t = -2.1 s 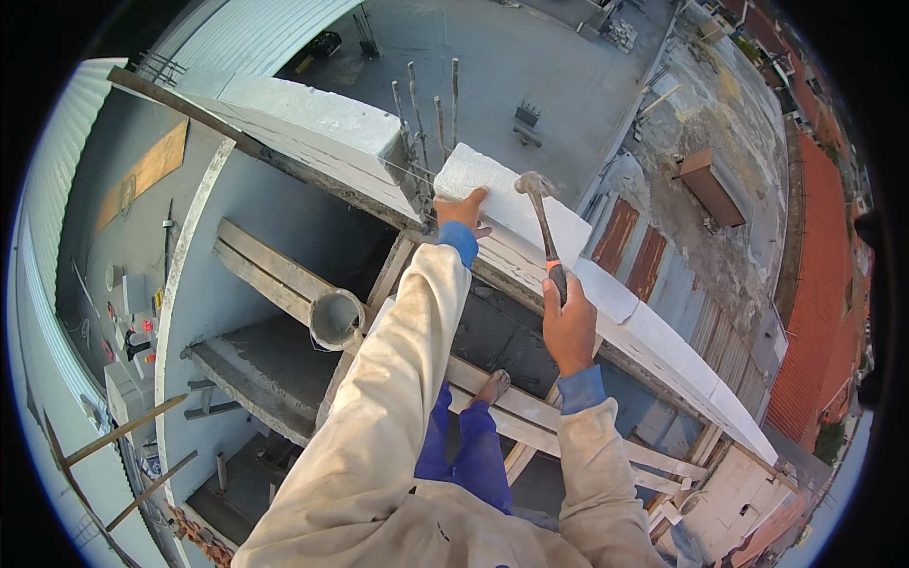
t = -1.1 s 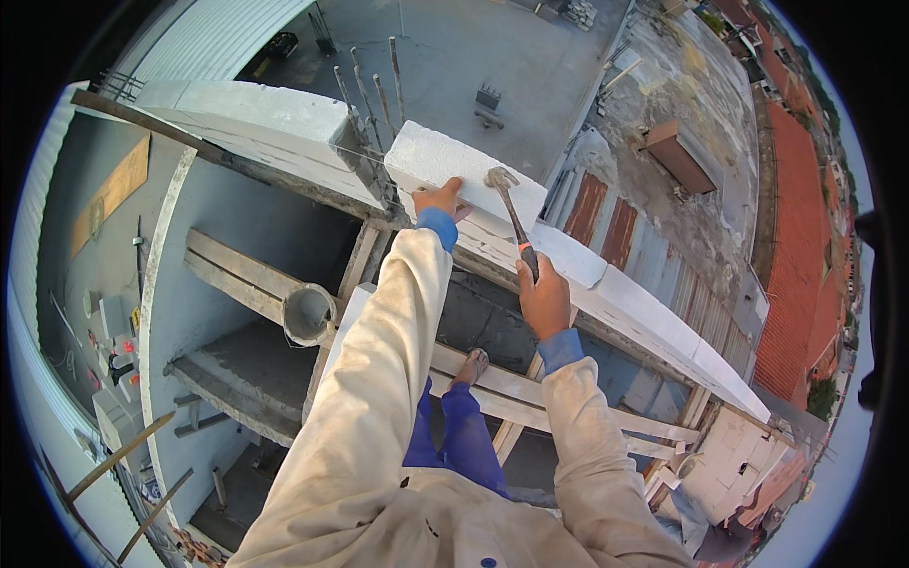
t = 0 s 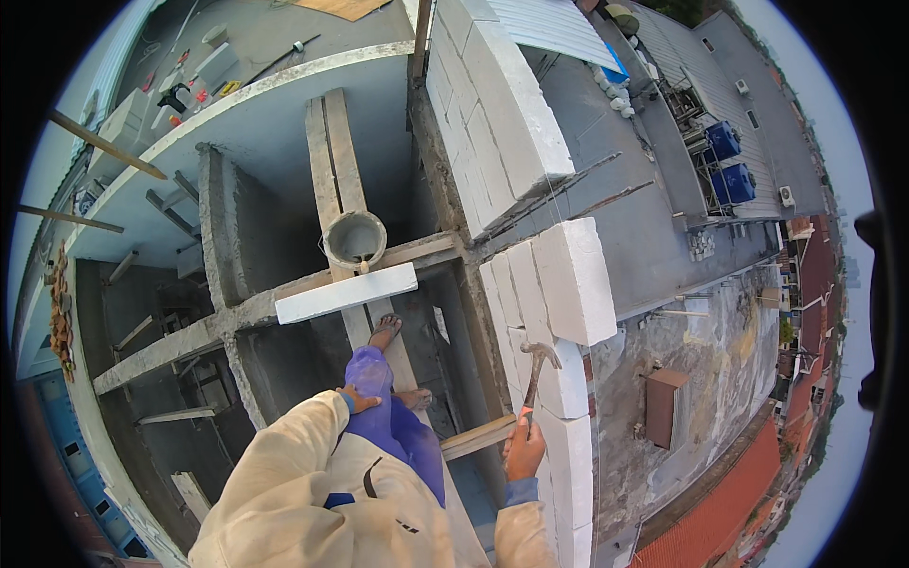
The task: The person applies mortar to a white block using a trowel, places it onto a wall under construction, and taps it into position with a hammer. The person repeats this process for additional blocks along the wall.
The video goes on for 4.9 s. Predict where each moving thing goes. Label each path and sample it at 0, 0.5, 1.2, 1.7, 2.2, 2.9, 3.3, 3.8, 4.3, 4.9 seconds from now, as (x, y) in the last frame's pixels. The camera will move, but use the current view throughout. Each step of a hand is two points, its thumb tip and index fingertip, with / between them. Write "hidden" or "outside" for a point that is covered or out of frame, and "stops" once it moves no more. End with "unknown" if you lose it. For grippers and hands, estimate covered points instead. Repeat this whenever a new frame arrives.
claw hammer with orange and black handle: (531, 392) (568, 302) (617, 316) (629, 309) (609, 290) (608, 315) (583, 221) (536, 109) (546, 132) (546, 132)
left hand: (382, 396)/(353, 382) (362, 389)/(341, 384) (591, 267)/(550, 265) (591, 269)/(552, 266) (584, 269)/(546, 255) (575, 264)/(541, 257) (468, 331)/(446, 310) (306, 403)/(293, 394) (300, 376)/(298, 369) (298, 373)/(294, 368)
right hand: (523, 419)/(516, 426) (561, 345)/(554, 352) (613, 353)/(621, 356) (618, 347)/(626, 346) (618, 319)/(626, 319) (602, 345)/(610, 347) (579, 254)/(587, 254) (542, 139)/(553, 136) (628, 190)/(650, 193) (622, 194)/(645, 193)

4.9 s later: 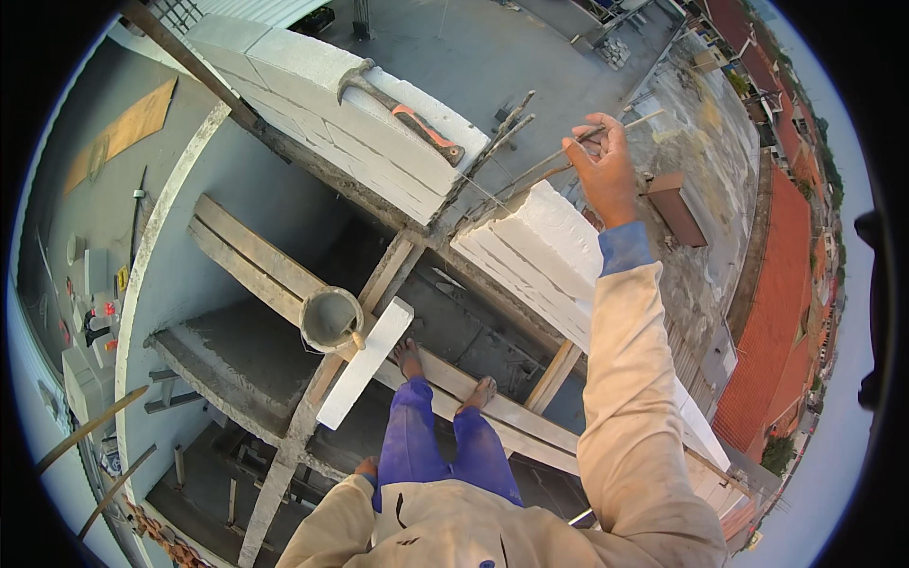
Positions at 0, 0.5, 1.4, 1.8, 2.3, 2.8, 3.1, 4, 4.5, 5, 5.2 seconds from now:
grey mortar bucket: (331, 319) (331, 319) (331, 319) (329, 324) (382, 387) (481, 395) (561, 425) (648, 446) (625, 441) (520, 459) (482, 484)
trowel with wooden handle: (352, 332) (352, 332) (352, 332) (352, 332) (352, 332) (352, 332) (352, 332) (636, 456) (614, 464) (608, 352) (604, 303)
left hand: (382, 461)/(376, 458) (394, 411)/(386, 411) (336, 354)/(335, 350) (329, 363)/(323, 356) (360, 424)/(358, 406) (441, 427)/(436, 400) (515, 439)/(519, 404) (614, 467)/(616, 434) (581, 460)/(582, 430) (480, 489)/(461, 468) (447, 511)/(423, 494)
right hand: (562, 142)/(585, 117) (509, 341)/(519, 316) (476, 452)/(480, 447) (506, 464)/(512, 453) (539, 481)/(543, 470) (566, 493)/(570, 485) (614, 439)/(632, 422) (633, 485)/(635, 464) (624, 485)/(609, 474) (612, 377)/(602, 364) (600, 328)/(604, 312)

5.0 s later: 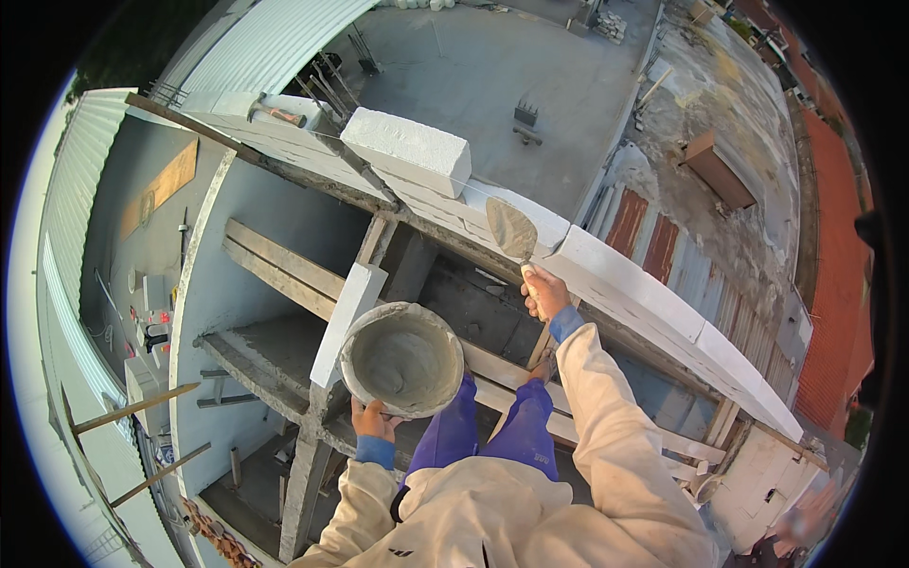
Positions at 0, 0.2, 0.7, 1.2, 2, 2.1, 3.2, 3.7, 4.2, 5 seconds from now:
grey mortar bucket: (402, 361) (378, 398) (398, 382) (492, 322) (474, 325) (467, 326) (483, 365) (580, 333) (517, 335) (446, 393)
trowel with wooden handle: (518, 247) (511, 201) (570, 231) (556, 341) (543, 328) (552, 317) (673, 328) (586, 368) (580, 361) (672, 297)
left hand: (382, 405)/(369, 383) (362, 435)/(346, 416) (378, 422)/(365, 403) (454, 351)/(446, 319) (441, 356)/(432, 329) (435, 361)/(425, 334) (452, 396)/(440, 370) (541, 352)/(542, 316) (480, 364)/(473, 336) (418, 424)/(407, 405)
right hand: (527, 273)/(523, 265) (512, 228)/(520, 213) (567, 250)/(570, 248) (574, 385)/(577, 362) (567, 365)/(551, 357) (569, 352)/(557, 342) (660, 358)/(670, 345) (586, 411)/(588, 388) (603, 400)/(587, 392) (666, 316)/(668, 314)

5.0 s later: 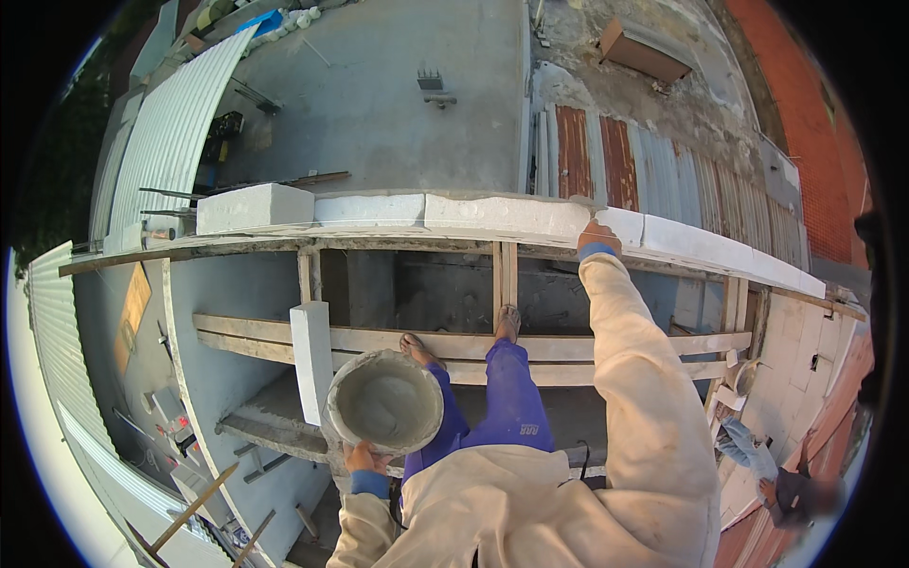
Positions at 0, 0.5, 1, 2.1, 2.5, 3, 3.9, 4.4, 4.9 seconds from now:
grey mortar bucket: (385, 402) (438, 328) (452, 306) (418, 327) (400, 324) (388, 314) (389, 300) (381, 334) (377, 333)
trowel with wooden handle: (588, 207) (471, 329) (456, 354) (478, 264) (446, 266) (427, 288) (400, 313) (415, 242) (377, 240)
left hand: (367, 440)/(355, 425) (401, 359)/(391, 334) (412, 341)/(399, 307) (392, 359)/(385, 338) (380, 357)/(372, 339) (373, 347)/(363, 333) (371, 333)/(363, 317) (366, 368)/(356, 352) (363, 368)/(354, 353)
right hand: (589, 231)/(593, 227) (503, 372)/(501, 347) (484, 387)/(474, 367) (488, 281)/(493, 269) (460, 280)/(459, 268) (449, 309)/(442, 295) (432, 327)/(418, 331) (422, 268)/(424, 257) (400, 264)/(395, 253)

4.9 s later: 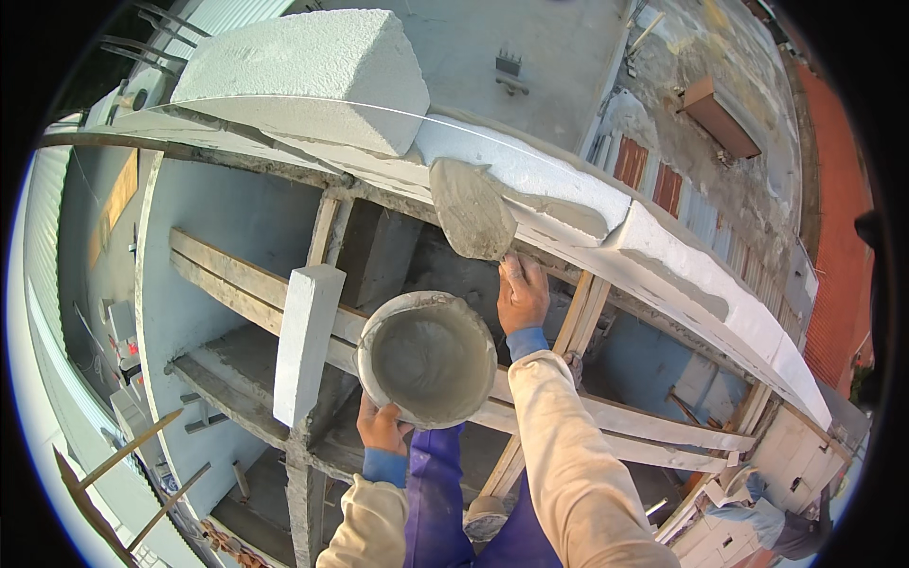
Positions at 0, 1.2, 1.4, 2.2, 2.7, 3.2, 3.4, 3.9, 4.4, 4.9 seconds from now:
grey mortar bucket: (426, 359) (420, 359) (413, 384) (435, 341) (495, 341) (535, 360) (541, 366) (553, 370) (525, 340) (463, 339)
trowel with wooden handle: (481, 223) (541, 236) (479, 239) (490, 360) (523, 404) (690, 360) (669, 336) (655, 332) (547, 365) (456, 386)
left hand: (394, 409)/(381, 378) (389, 413)/(373, 381) (384, 433)/(372, 404) (400, 387)/(391, 353) (447, 388)/(437, 348) (493, 399)/(484, 359) (502, 402)/(496, 367) (515, 406)/(508, 379) (479, 382)/(471, 344) (411, 384)/(400, 342)
right hand: (503, 273)/(506, 255) (528, 302)/(544, 278) (495, 289)/(503, 269) (511, 412)/(513, 385) (556, 445)/(533, 436) (663, 410)/(664, 391) (649, 369)/(664, 365) (640, 373)/(655, 367) (566, 413)/(568, 389) (490, 422)/(485, 406)

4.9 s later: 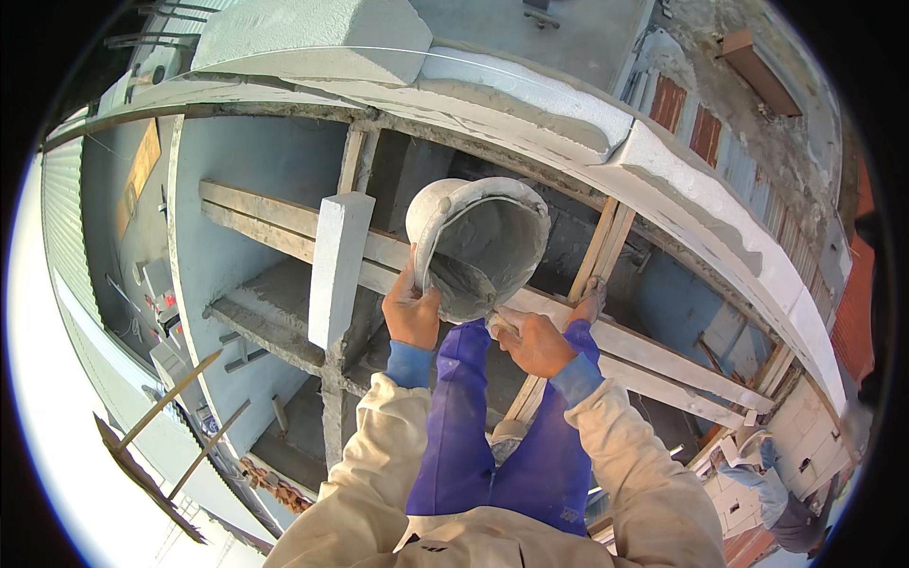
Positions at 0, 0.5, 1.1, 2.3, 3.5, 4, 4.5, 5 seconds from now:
grey mortar bucket: (479, 248) (398, 259) (366, 343) (416, 284) (345, 354) (375, 306) (477, 290) (509, 295)
trowel with wooden handle: (473, 294) (477, 185) (404, 137) (456, 293) (390, 111) (408, 198) (521, 308) (540, 328)
left hand: (430, 290)/(420, 252) (368, 318)/(354, 289) (350, 384)/(340, 364) (383, 326)/(368, 298) (333, 388)/(327, 368) (356, 357)/(347, 339) (437, 343)/(426, 310) (476, 345)/(460, 321)
right hand: (503, 330)/(500, 315) (478, 268)/(460, 237) (346, 189)/(378, 164) (486, 338)/(488, 312) (315, 179)/(359, 154) (381, 273)/(406, 241) (557, 371)/(557, 341) (583, 367)/(574, 348)

